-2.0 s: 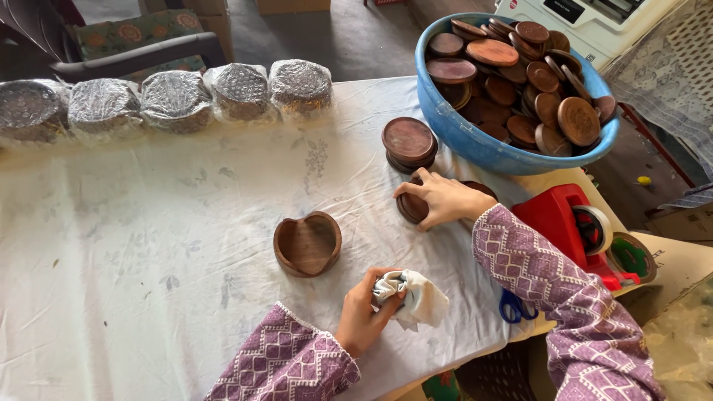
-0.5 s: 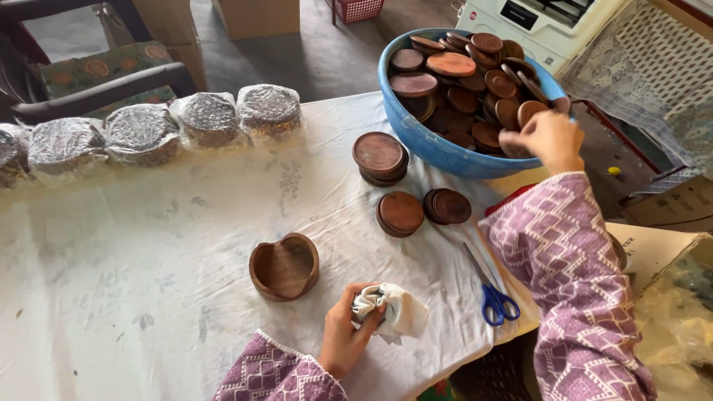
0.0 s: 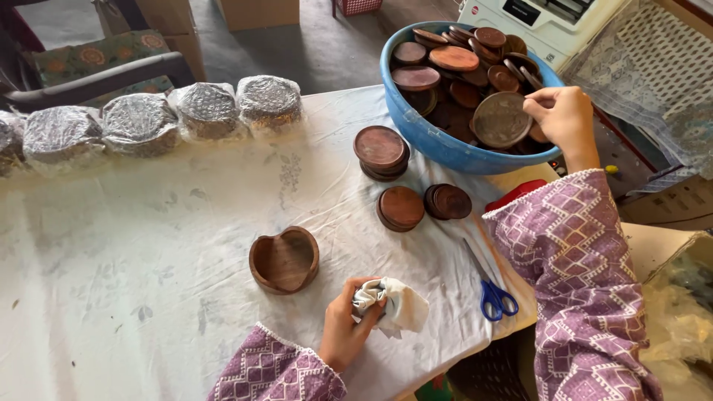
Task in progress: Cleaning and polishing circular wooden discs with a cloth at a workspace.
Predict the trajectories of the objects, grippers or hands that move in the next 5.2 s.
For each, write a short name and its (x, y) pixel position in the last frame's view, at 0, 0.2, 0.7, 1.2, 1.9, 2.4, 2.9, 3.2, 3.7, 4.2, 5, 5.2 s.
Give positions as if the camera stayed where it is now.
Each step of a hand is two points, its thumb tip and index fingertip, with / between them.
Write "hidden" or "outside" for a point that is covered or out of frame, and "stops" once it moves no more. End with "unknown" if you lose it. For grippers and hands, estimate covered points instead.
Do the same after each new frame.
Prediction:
white polishing cloth: (392, 303) (393, 302) (391, 303) (391, 303) (392, 304) (390, 300) (392, 302) (397, 298) (398, 212) (456, 142) (297, 206) (268, 260)
brown engraved wooden disc: (501, 120) (458, 135) (404, 202) (392, 205) (397, 202) (397, 202) (397, 202) (397, 202) (404, 196) (410, 192) (272, 209) (277, 209)
flower-carved wooden disc: (536, 119) (536, 119) (536, 119) (536, 119) (527, 108) (523, 104) (374, 139) (375, 138) (400, 136) stops
left hand: (383, 301)/(377, 281) (383, 302)/(376, 281) (382, 302)/(375, 280) (381, 300)/(376, 279) (382, 299)/(377, 281) (381, 300)/(374, 279) (382, 300)/(376, 279) (386, 298)/(380, 278) (388, 272)/(350, 240) (428, 214)/(402, 163) (253, 229)/(263, 213) (240, 226)/(265, 204)
right hand: (524, 105)/(531, 98) (481, 120)/(477, 117) (410, 184)/(412, 172) (400, 234)/(380, 183) (494, 130)/(501, 108) (515, 113)/(528, 102) (375, 151)/(363, 133) (380, 141)/(381, 123) (396, 217)/(373, 191) (489, 135)/(473, 112) (301, 228)/(285, 204) (283, 257)/(269, 239)

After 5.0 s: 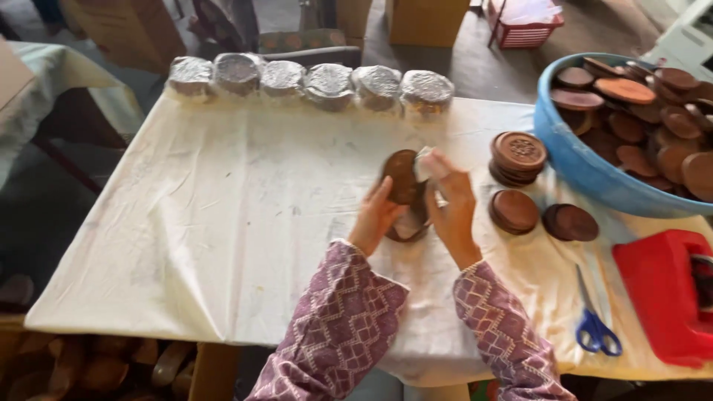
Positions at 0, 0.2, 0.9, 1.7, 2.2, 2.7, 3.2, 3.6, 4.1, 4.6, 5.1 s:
white polishing cloth: (429, 165) (397, 198) (407, 178) (411, 199) (384, 213) (409, 216) (403, 191) (414, 182) (399, 200) (407, 187) (415, 188)
brown engraved wooden disc: (402, 177) (407, 176) (405, 200) (388, 190) (395, 188) (389, 191) (392, 180) (398, 182) (394, 180) (406, 181) (391, 178)
left hand: (388, 182)/(397, 175) (382, 174)/(401, 167) (383, 179)/(410, 165) (367, 171)/(392, 156) (369, 171)/(395, 153) (374, 177)/(381, 160) (370, 170)/(397, 157) (372, 174)/(403, 162) (368, 172)/(401, 159) (376, 173)/(407, 160) (364, 170)/(398, 158)
right hand: (427, 183)/(422, 160) (407, 201)/(403, 182) (409, 197)/(401, 187) (409, 202)/(402, 200) (398, 209)/(388, 205) (392, 215)/(397, 195) (409, 209)/(409, 191) (428, 184)/(422, 164) (428, 187)/(420, 166) (412, 208)/(404, 192) (420, 198)/(409, 183)

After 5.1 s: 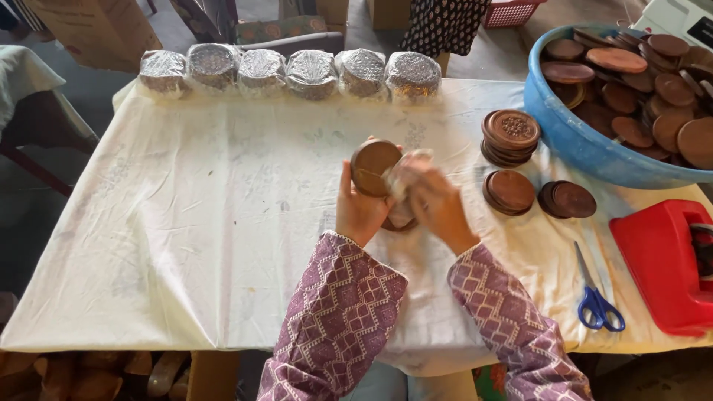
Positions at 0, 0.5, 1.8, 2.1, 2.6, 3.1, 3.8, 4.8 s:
white polishing cloth: (403, 178) (415, 175) (402, 178) (403, 175) (391, 196) (386, 205) (377, 197) (405, 167)
brown engraved wooden disc: (377, 168) (392, 179) (400, 196) (392, 186) (398, 184) (387, 182) (371, 176) (408, 182)
left hand: (350, 161)/(384, 147) (366, 167)/(397, 156) (374, 168)/(403, 150) (367, 169)/(395, 150) (373, 170)/(405, 153) (362, 168)/(391, 147) (343, 167)/(374, 149) (382, 178)/(409, 170)
right hand: (409, 188)/(397, 172) (397, 181)/(410, 150) (407, 190)/(398, 178) (409, 187)/(400, 177) (397, 200)/(387, 196) (392, 213)/(383, 210) (377, 214)/(370, 192) (395, 193)/(388, 164)

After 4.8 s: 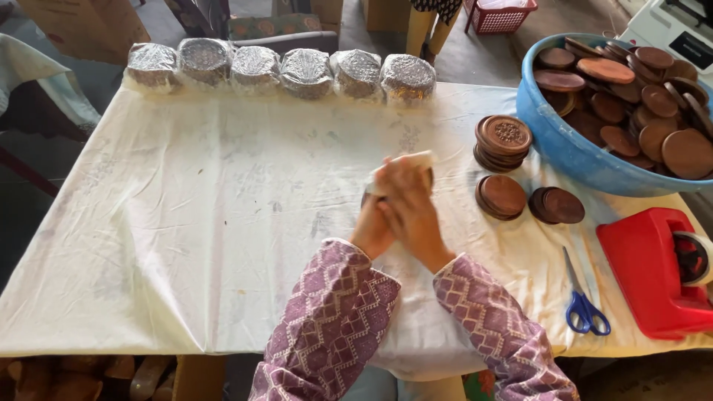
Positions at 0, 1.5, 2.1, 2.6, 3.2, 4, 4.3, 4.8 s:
white polishing cloth: (401, 169) (378, 189) (387, 180) (384, 199) (383, 183) (423, 175) (373, 191) (385, 176)
brown engraved wooden disc: (403, 184) (365, 178) (387, 195) (373, 181) (385, 187) (394, 193) (372, 179) (375, 185)
left hand: (378, 180)/(404, 172) (337, 162)/(366, 140) (364, 170)/(392, 151) (345, 164)/(375, 143) (356, 169)/(384, 150) (381, 174)/(392, 157) (334, 165)/(369, 143) (351, 169)/(373, 146)
right hand: (391, 195)/(385, 165) (387, 212)/(376, 195) (388, 205)/(379, 194) (389, 216)/(378, 212) (383, 207)/(372, 194) (418, 178)/(422, 163) (362, 225)/(352, 206) (381, 198)/(374, 171)

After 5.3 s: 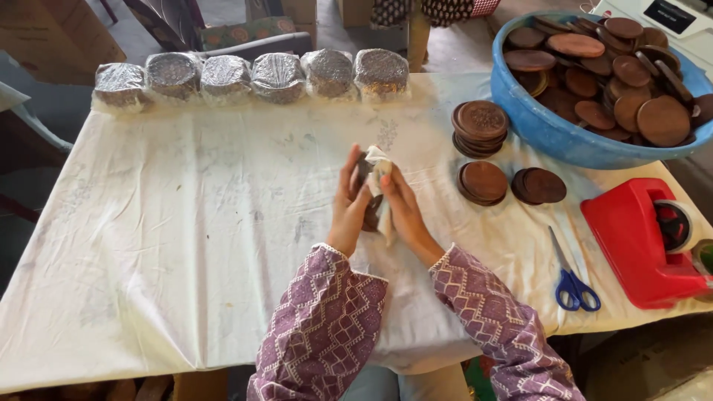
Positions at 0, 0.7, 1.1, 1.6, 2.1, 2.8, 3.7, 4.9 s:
white polishing cloth: (379, 178) (359, 185) (365, 181) (355, 193) (358, 193) (369, 190) (367, 180) (376, 171)
brown engraved wooden disc: (361, 177) (346, 184) (352, 186) (355, 182) (358, 189) (348, 187) (363, 196) (372, 194)
left hand: (365, 177)/(353, 146) (309, 166)/(348, 142) (316, 166)/(349, 142) (324, 167)/(355, 144) (329, 173)/(360, 151) (319, 168)/(348, 144) (335, 179)/(367, 156) (355, 179)/(382, 169)
right hand: (385, 177)/(377, 158) (362, 205)/(350, 184) (370, 200)/(360, 174) (358, 220)/(341, 203) (361, 213)/(349, 203) (367, 211)/(363, 204) (370, 200)/(354, 180) (381, 177)/(372, 150)

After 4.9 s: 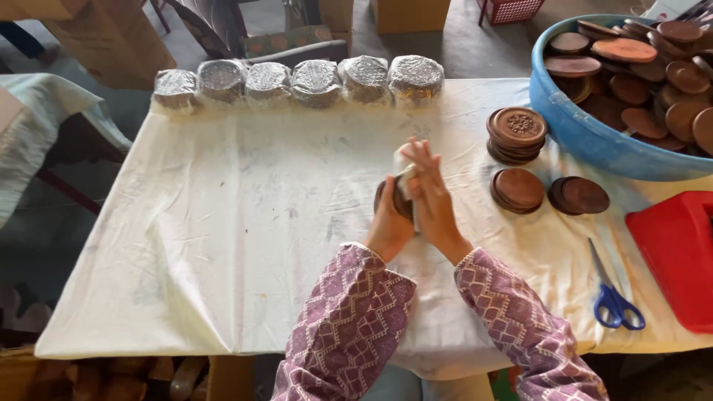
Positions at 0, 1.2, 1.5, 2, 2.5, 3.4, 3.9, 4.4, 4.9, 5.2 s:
white polishing cloth: (408, 172) (432, 172) (392, 180) (417, 179) (396, 172) (380, 180) (388, 187) (396, 172) (455, 185) (479, 201)
brown engraved wooden disc: (402, 195) (411, 188) (407, 182) (401, 171) (385, 186) (391, 182) (373, 178) (388, 190) (395, 181) (397, 194)
left hand: (386, 180)/(414, 170) (387, 173)/(402, 157) (372, 177)/(398, 167) (391, 178)/(391, 152) (362, 169)/(382, 144) (363, 171)/(387, 151) (348, 166)/(369, 139) (367, 175)/(390, 156) (367, 172)/(373, 151) (386, 169)/(386, 152)
right hand: (412, 178)/(404, 151) (437, 182)/(434, 158) (392, 203)/(387, 174) (413, 191)/(421, 160) (398, 190)/(398, 153) (388, 211)/(376, 190) (402, 211)/(381, 194) (406, 200)/(391, 173) (477, 162)/(463, 154) (504, 154)/(498, 175)

